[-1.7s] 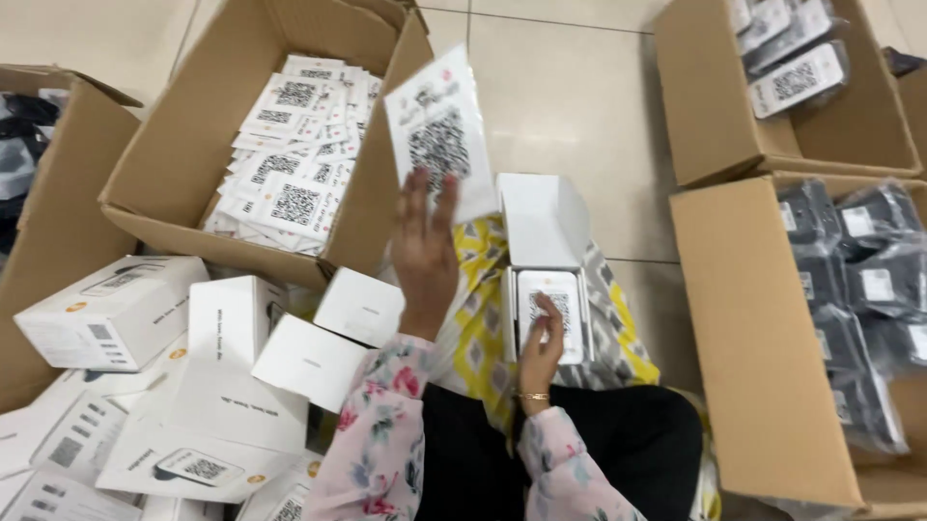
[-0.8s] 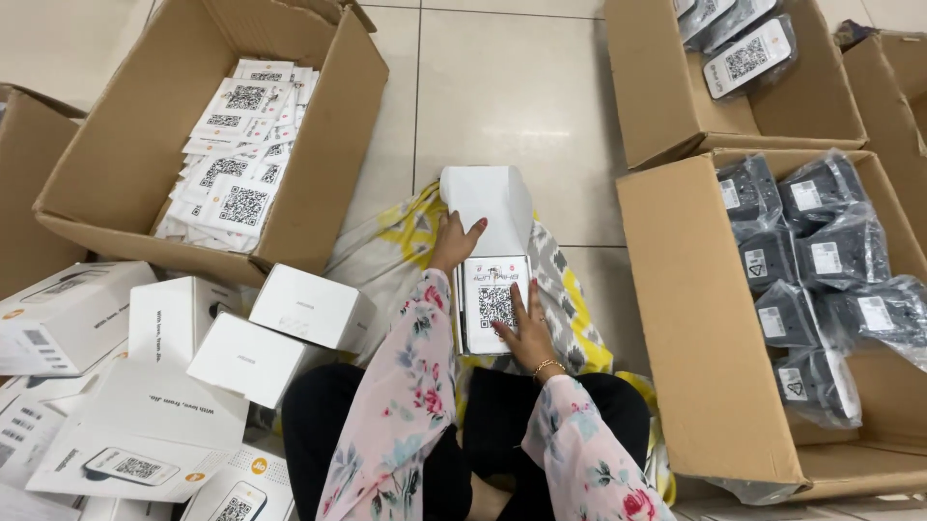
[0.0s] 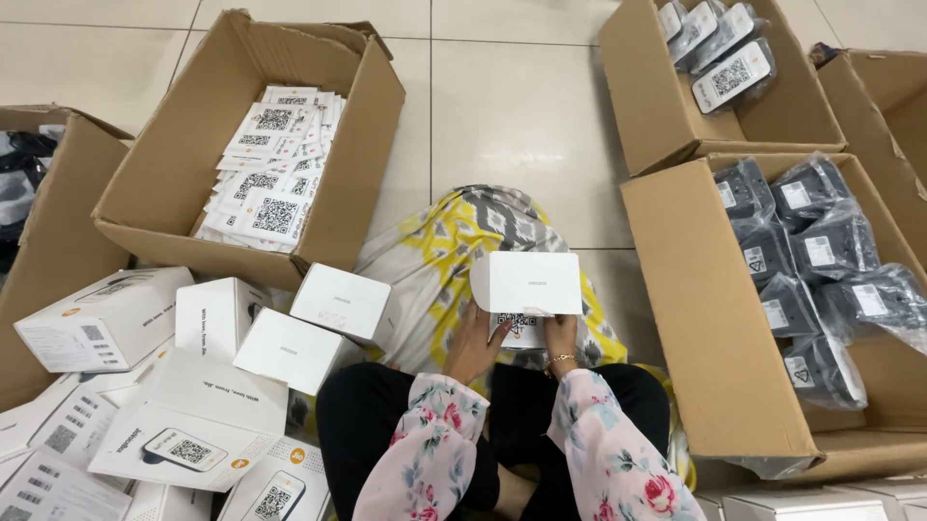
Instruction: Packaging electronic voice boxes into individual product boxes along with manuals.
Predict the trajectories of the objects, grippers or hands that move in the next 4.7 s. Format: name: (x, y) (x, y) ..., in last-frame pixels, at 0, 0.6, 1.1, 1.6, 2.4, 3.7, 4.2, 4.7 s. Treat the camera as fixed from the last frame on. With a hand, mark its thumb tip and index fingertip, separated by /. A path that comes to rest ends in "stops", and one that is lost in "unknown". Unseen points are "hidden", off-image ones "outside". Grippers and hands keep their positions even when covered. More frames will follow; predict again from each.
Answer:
white JioVoiceBox product box: (530, 289) (535, 304) (523, 294) (514, 319) (540, 300) outside hidden hidden
white JioVoiceBox product box: (191, 423) (191, 423) (191, 423) (191, 423) (191, 423) (191, 423) (191, 423) (164, 426)
left hand: (507, 323)/(489, 296) (504, 328)/(484, 299) (497, 268)/(473, 252) (504, 345)/(472, 329) (518, 304)/(495, 321) outside (525, 401)/(521, 381) (137, 467)/(74, 499)
right hand: (551, 314)/(552, 309) (554, 327)/(558, 319) (567, 265)/(565, 255) (539, 330)/(542, 342) (559, 292)/(578, 296) outside (666, 448)/(669, 435) (183, 431)/(205, 342)

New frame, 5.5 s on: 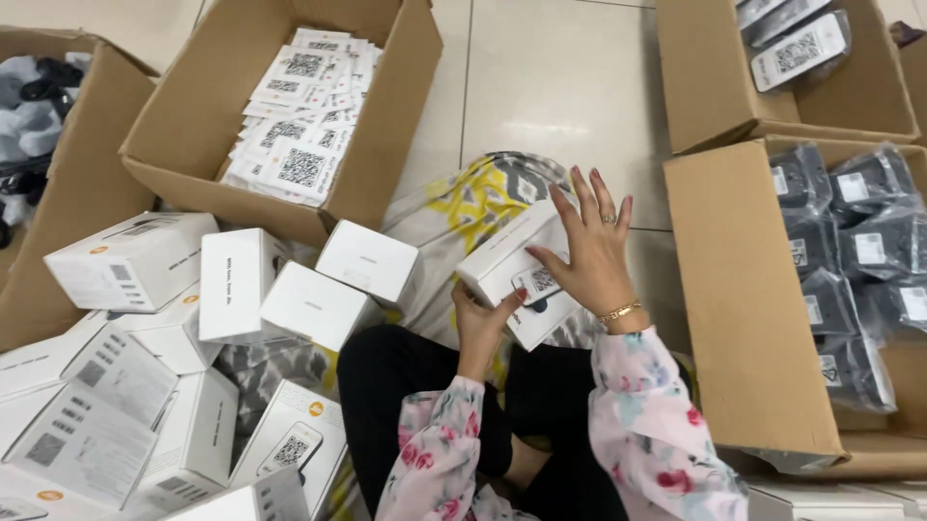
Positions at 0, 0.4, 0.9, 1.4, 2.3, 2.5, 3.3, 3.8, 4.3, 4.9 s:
white JioVoiceBox product box: (524, 272) (497, 292) (522, 287) (532, 249) (528, 256) (520, 252) stops
plastic-wrapped voice box device: (895, 307) (895, 307) (895, 307) (895, 307) (895, 307) (895, 307) (895, 307) (895, 307) (865, 298) (895, 294)
left hand: (519, 296)/(474, 277) (489, 326)/(481, 330) (504, 306)/(529, 325) (577, 220)/(550, 184) (511, 260)/(512, 241) (380, 169)/(378, 165) (309, 191)/(261, 172) (793, 350)/(812, 310) (771, 386)/(777, 352) (774, 375)/(774, 344)
right hand: (529, 262)/(552, 195) (545, 304)/(530, 308) (536, 351)/(529, 350) (501, 317)/(513, 313) (513, 317)/(536, 276) (490, 275)/(506, 244) (551, 272)/(616, 258) (830, 342)/(875, 362) (879, 301)/(902, 326) (907, 318)/(896, 334)

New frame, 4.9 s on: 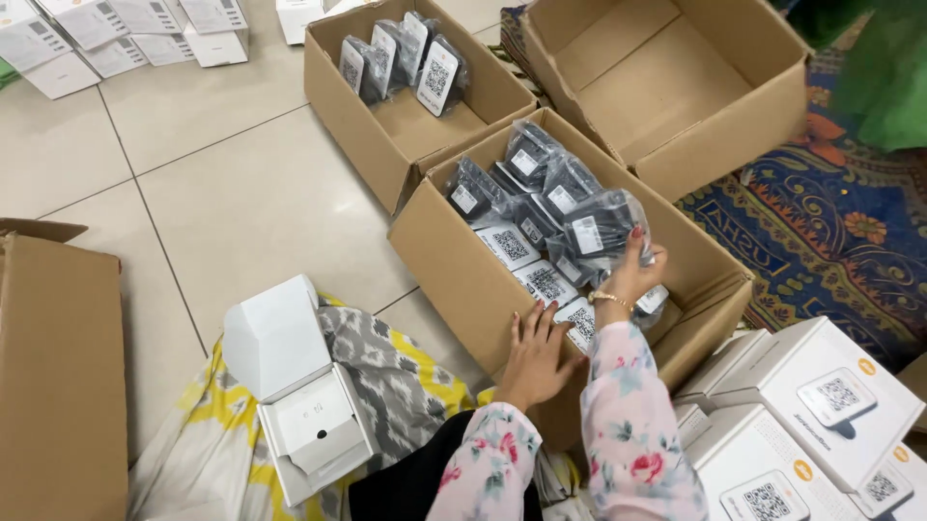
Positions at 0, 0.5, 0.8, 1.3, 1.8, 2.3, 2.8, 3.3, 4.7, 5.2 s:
plastic-wrapped voice box device: (604, 227) (340, 470) outside (329, 415) (321, 419) (332, 427) (307, 425) (307, 425) hidden hidden
QR code leaflet: (22, 493) (22, 493) (22, 493) (22, 493) (22, 493) (22, 493) (22, 493) (51, 482) (314, 431) (318, 430)
left hand: (577, 351)/(564, 322) (339, 432)/(365, 424) outside/(327, 516) (304, 404)/(285, 405) (315, 410)/(281, 403) (332, 414)/(310, 387) (10, 493)/outside (11, 490)/outside (269, 366)/(254, 358) (301, 466)/(277, 449)
right hand: (635, 232)/(639, 248) outside/(370, 451) (383, 487)/(376, 473) (364, 380)/(376, 385) (355, 395)/(359, 362) (351, 400)/(343, 368) (89, 486)/(69, 459) outside (324, 465)/(331, 409) (328, 459)/(343, 412)

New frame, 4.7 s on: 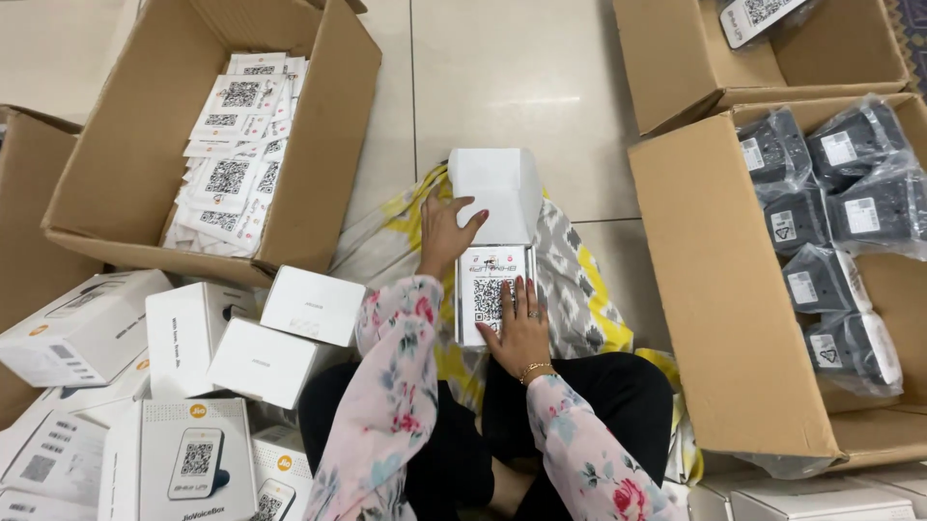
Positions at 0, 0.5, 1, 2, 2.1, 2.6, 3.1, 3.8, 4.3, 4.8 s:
white JioVoiceBox product box: (492, 260) (504, 285) (511, 282) (509, 298) (500, 300) (499, 315) (502, 314) (505, 303) (483, 303) (533, 316)
QR code leaflet: (491, 292) (494, 294) (498, 324) hidden hidden hidden hidden hidden hidden hidden
left hand: (481, 213)/(467, 199) (475, 315)/(460, 288) (481, 322)/(470, 296) (480, 279)/(458, 255) (485, 292)/(461, 266) (493, 359)/(473, 336) (499, 365)/(457, 331) (491, 292)/(464, 294) (455, 310)/(436, 290) (517, 349)/(500, 318)
right hand: (480, 324)/(507, 282) (483, 321)/(511, 291) (537, 297)/(544, 290) (542, 280)/(551, 256) (525, 294)/(538, 269) (520, 342)/(525, 334) (513, 345)/(525, 334) (538, 295)/(551, 310) (508, 320)/(526, 295) (574, 364)/(588, 341)

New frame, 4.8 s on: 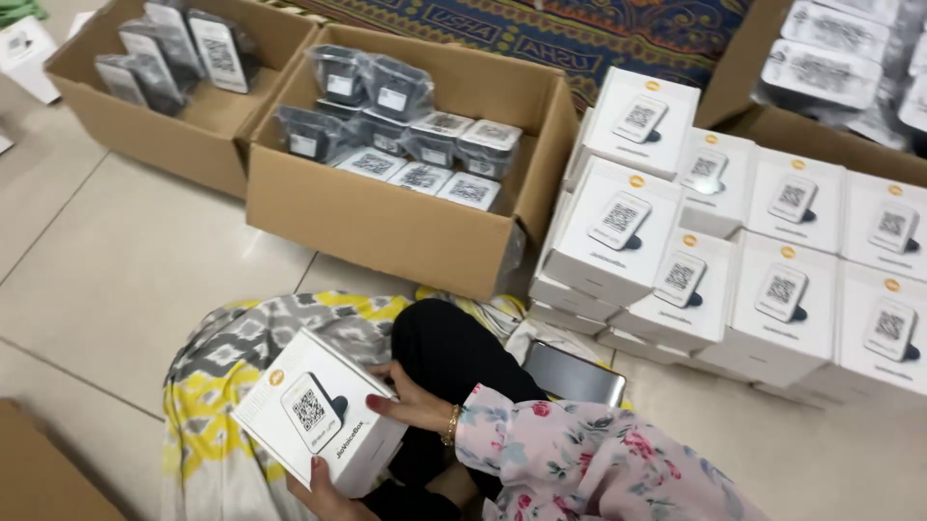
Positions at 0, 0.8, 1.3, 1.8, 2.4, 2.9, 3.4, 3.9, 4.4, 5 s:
white JioVoiceBox product box: (319, 415) (752, 188) (738, 186) (738, 186) hidden hidden hidden hidden hidden hidden
white JioVoiceBox product box: outside outside outside outside outside outside outside outside (305, 430) (299, 439)
left hand: (318, 458)/(302, 448) (693, 276)/(654, 223) (694, 302)/(655, 235) (455, 367)/(437, 354) outside outside outside outside (302, 477)/(288, 467) (279, 501)/(280, 477)
right hand: (371, 404)/(375, 371) (802, 208)/(792, 208) (806, 174)/(796, 181) (674, 275)/(681, 255) outside outside outside outside (346, 433)/(334, 375) (337, 406)/(320, 386)

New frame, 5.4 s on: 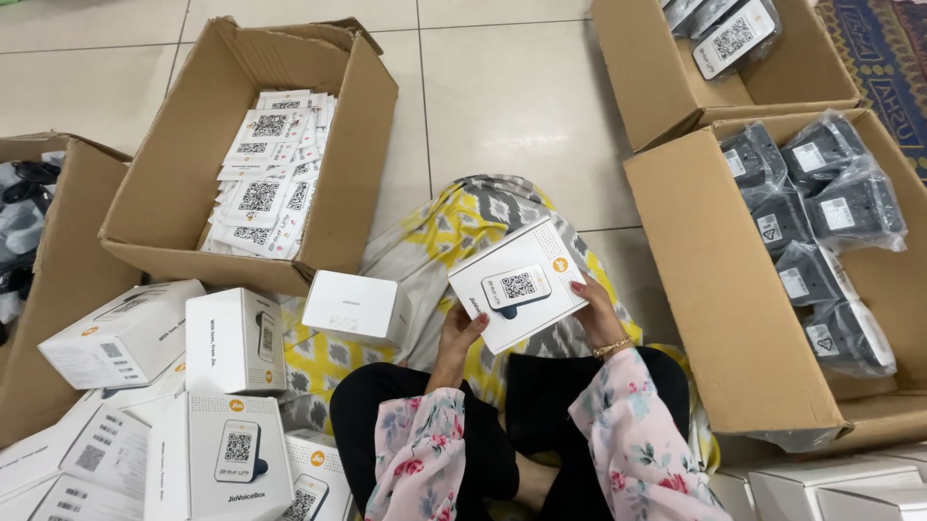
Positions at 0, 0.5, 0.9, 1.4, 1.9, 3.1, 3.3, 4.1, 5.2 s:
plastic-wrapped voice box device: (852, 207) (852, 207) (852, 207) (852, 207) (852, 207) (852, 207) (852, 207) (853, 209) (514, 298)
left hand: (485, 319)/(473, 301) (501, 338)/(517, 342) (521, 335)/(538, 348) (532, 334)/(546, 338) (510, 307)/(507, 276) (792, 328)/(792, 304) (785, 337)/(780, 311) (787, 351)/(785, 324) (507, 283)/(479, 267)
right hand: (575, 284)/(562, 270) (562, 263)/(561, 251) (525, 389)/(524, 374) (513, 368)/(523, 342) (492, 374)/(514, 310) (826, 297)/(869, 306) (837, 263)/(825, 280) (846, 227)/(846, 217) (526, 288)/(543, 270)

